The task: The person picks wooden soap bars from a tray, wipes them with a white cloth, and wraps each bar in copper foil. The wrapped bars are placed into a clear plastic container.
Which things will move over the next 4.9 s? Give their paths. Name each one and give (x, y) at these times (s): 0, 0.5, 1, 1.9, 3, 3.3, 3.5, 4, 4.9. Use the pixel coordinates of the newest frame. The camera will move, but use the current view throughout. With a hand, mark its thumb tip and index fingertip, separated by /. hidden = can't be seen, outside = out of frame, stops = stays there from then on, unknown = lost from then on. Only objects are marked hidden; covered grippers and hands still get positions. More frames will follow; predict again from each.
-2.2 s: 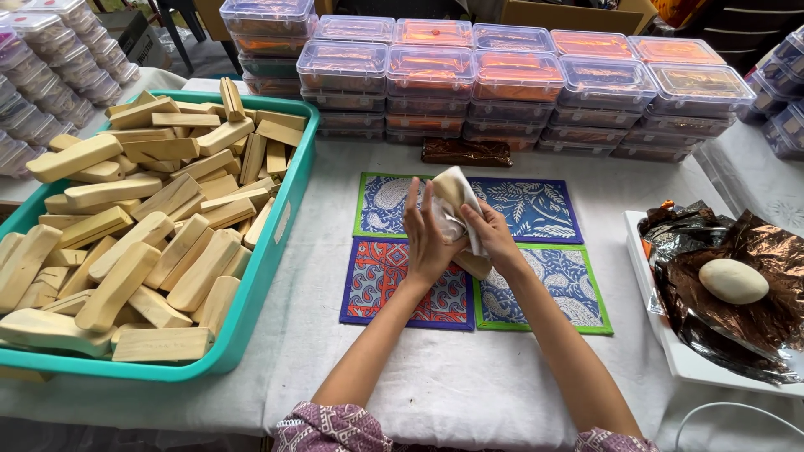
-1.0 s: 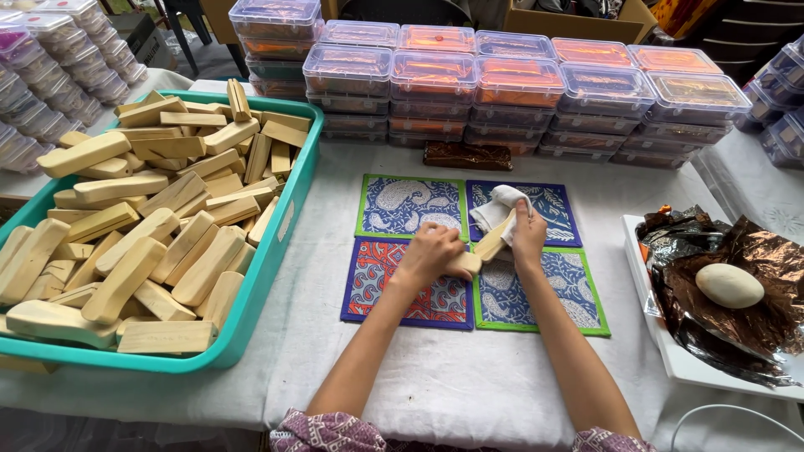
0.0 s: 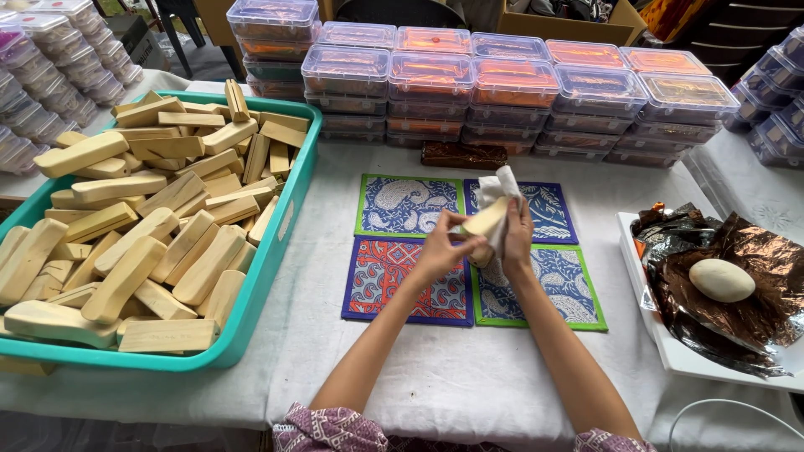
white cloth: (500, 201) (484, 213) (498, 205) (485, 194) (512, 190) (455, 215) (476, 217) (539, 164) (444, 207)
pale wooden bar: (485, 218) (478, 209) (482, 222) (492, 221) (510, 219) (464, 201) (462, 225) (480, 231) hidden
left hand: (481, 233)/(464, 218) (487, 244)/(462, 202) (475, 234)/(460, 196) (495, 258)/(465, 201) (494, 249)/(481, 238) (480, 242)/(437, 194) (481, 254)/(443, 198) (474, 244)/(465, 219) (434, 205)/(416, 182)
right hand: (514, 200)/(501, 194) (489, 207)/(487, 190) (505, 202)/(500, 204) (508, 201)/(489, 195) (534, 196)/(518, 189) (481, 209)/(480, 195) (478, 215)/(476, 211) (558, 165)/(555, 155) (462, 216)/(461, 193)

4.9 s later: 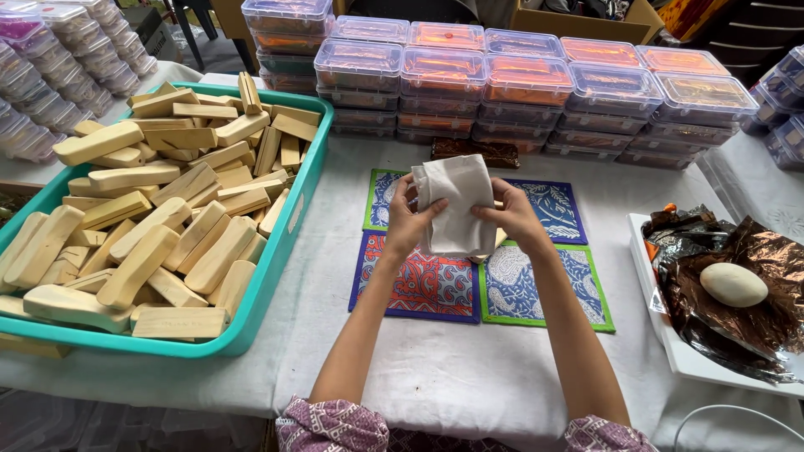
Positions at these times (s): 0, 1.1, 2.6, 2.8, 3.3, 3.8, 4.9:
white cloth: (455, 203) (334, 208) stops
pale wooden bar: (490, 246) (491, 240) (512, 215) (498, 218) (496, 222) (507, 214) (484, 233)
pale wooden bar: hidden (478, 217) (471, 212) (484, 219) (481, 223) (504, 204) (484, 223)
left hand: (445, 201)/(426, 178) (424, 204)/(401, 186) (478, 217)/(469, 198) (486, 222)/(479, 204) (490, 224)/(471, 200) (498, 218)/(486, 178) (464, 241)/(469, 207)
right hand: (472, 212)/(471, 190) (496, 204)/(506, 195) (513, 218)/(525, 191) (504, 220)/(508, 194) (500, 223)/(499, 198) (505, 227)/(517, 189) (504, 240)/(501, 214)

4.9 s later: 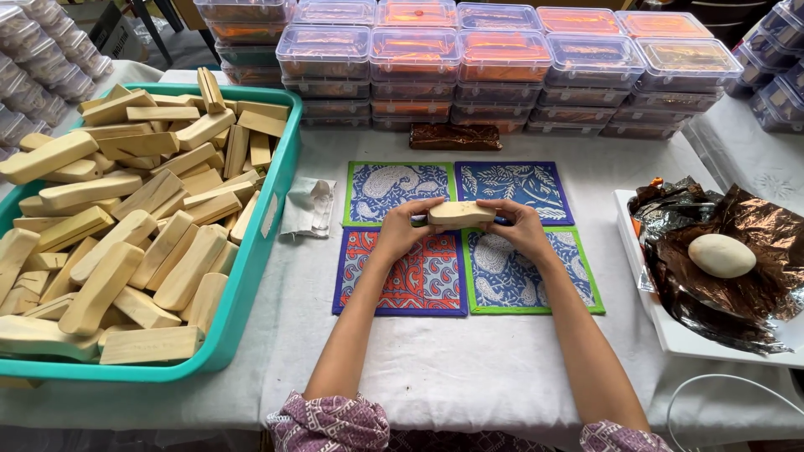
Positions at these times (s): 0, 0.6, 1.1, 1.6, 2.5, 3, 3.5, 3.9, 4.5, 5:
copper foil sheet: (732, 262) (732, 262) (732, 262) (722, 256) (731, 267) (732, 264) (709, 233) (583, 197) (455, 185) (455, 178)
smooth oval cream stone: (721, 255) (721, 255) (721, 255) (721, 255) (721, 255) (713, 243) (700, 216) (580, 191) (684, 219) (693, 253)
left hand: (442, 231)/(444, 197) (436, 228)/(444, 200) (439, 229)/(444, 199) (435, 225)/(443, 195) (436, 224)/(441, 192) (436, 226)/(441, 194) (441, 228)/(439, 193) (469, 216)/(446, 173) (409, 193)/(407, 185) (426, 205)/(415, 205)
right hand: (482, 227)/(478, 202) (486, 227)/(480, 205) (744, 86)/(750, 79) (749, 224)/(767, 212) (735, 215)/(773, 204) (689, 255)/(703, 226) (676, 208)/(697, 199) (557, 207)/(576, 182) (657, 220)/(695, 206) (543, 168)/(545, 179)

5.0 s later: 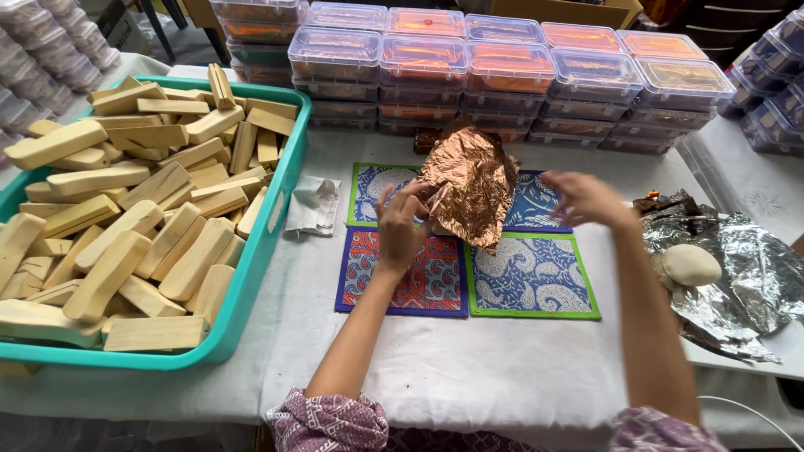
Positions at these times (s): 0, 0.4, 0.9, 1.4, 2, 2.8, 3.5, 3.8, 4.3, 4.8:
pale wooden bar: (468, 226) (468, 226) (483, 218) (513, 191) (477, 236) (472, 244) (473, 248) (490, 247) stops
pale wooden bar: (467, 214) (467, 214) (486, 207) (521, 183) (481, 224) (472, 233) (473, 237) (489, 236) stops
copper foil sheet: (467, 183) (407, 196) (404, 185) (434, 226) (466, 211) stops
left hand: (435, 209)/(424, 208) (359, 176)/(353, 171) (456, 202)/(457, 205) (449, 234)/(434, 221) (451, 236)/(459, 196) (451, 258)/(454, 215) (453, 267)/(455, 218) (488, 290)/(476, 268) (478, 274)/(471, 270) (479, 256)/(473, 249)
right hand: (549, 177)/(550, 187) (483, 205)/(504, 170) (482, 225)/(490, 198) (510, 205)/(533, 186) (484, 245)/(484, 220) (492, 259)/(486, 228) (489, 264)/(483, 232) (487, 265)/(485, 233) (485, 264)/(482, 233) (485, 271)/(478, 229)

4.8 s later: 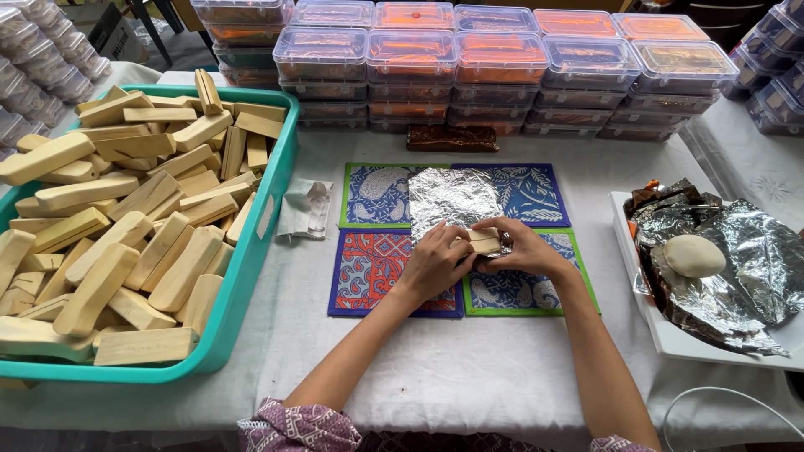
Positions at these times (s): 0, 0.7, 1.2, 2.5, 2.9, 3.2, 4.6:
left hand: (474, 256)/(468, 249) (449, 256)/(447, 242) (448, 233)/(446, 226) (465, 243)/(454, 223) (460, 251)/(458, 221) (455, 248)/(460, 220) (444, 246)/(434, 214)
right hand: (480, 272)/(473, 229) (481, 264)/(474, 231) (483, 230)/(481, 229) (473, 242)/(478, 222) (475, 244)/(480, 222) (472, 257)/(472, 218) (480, 248)/(480, 211)

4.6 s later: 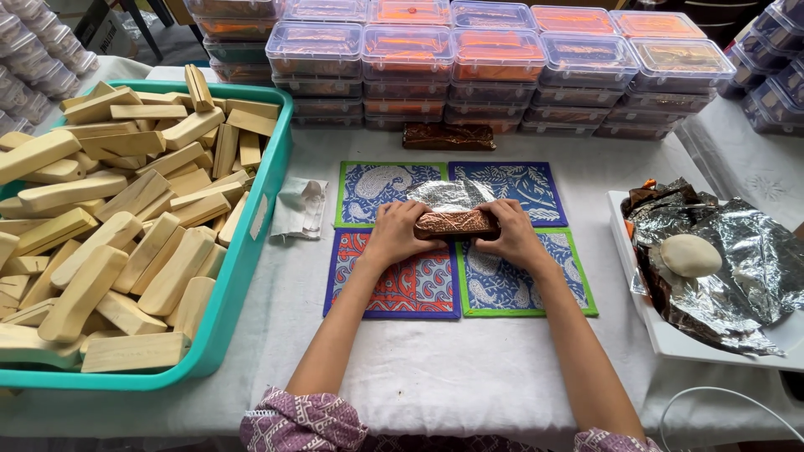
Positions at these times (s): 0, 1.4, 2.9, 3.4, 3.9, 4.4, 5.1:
copper foil sheet: (454, 218) (454, 216) (467, 224) stops
left hand: (441, 246)/(430, 213) (444, 212)/(426, 196) (445, 224)/(449, 218) (448, 225)/(445, 223) (452, 236)/(443, 218) stops
right hand: (477, 247)/(477, 210) (475, 244)/(479, 209) (497, 221)/(479, 213) (484, 226)/(481, 216) (483, 216)/(481, 209) (490, 208)/(506, 180) (477, 231)/(477, 206)

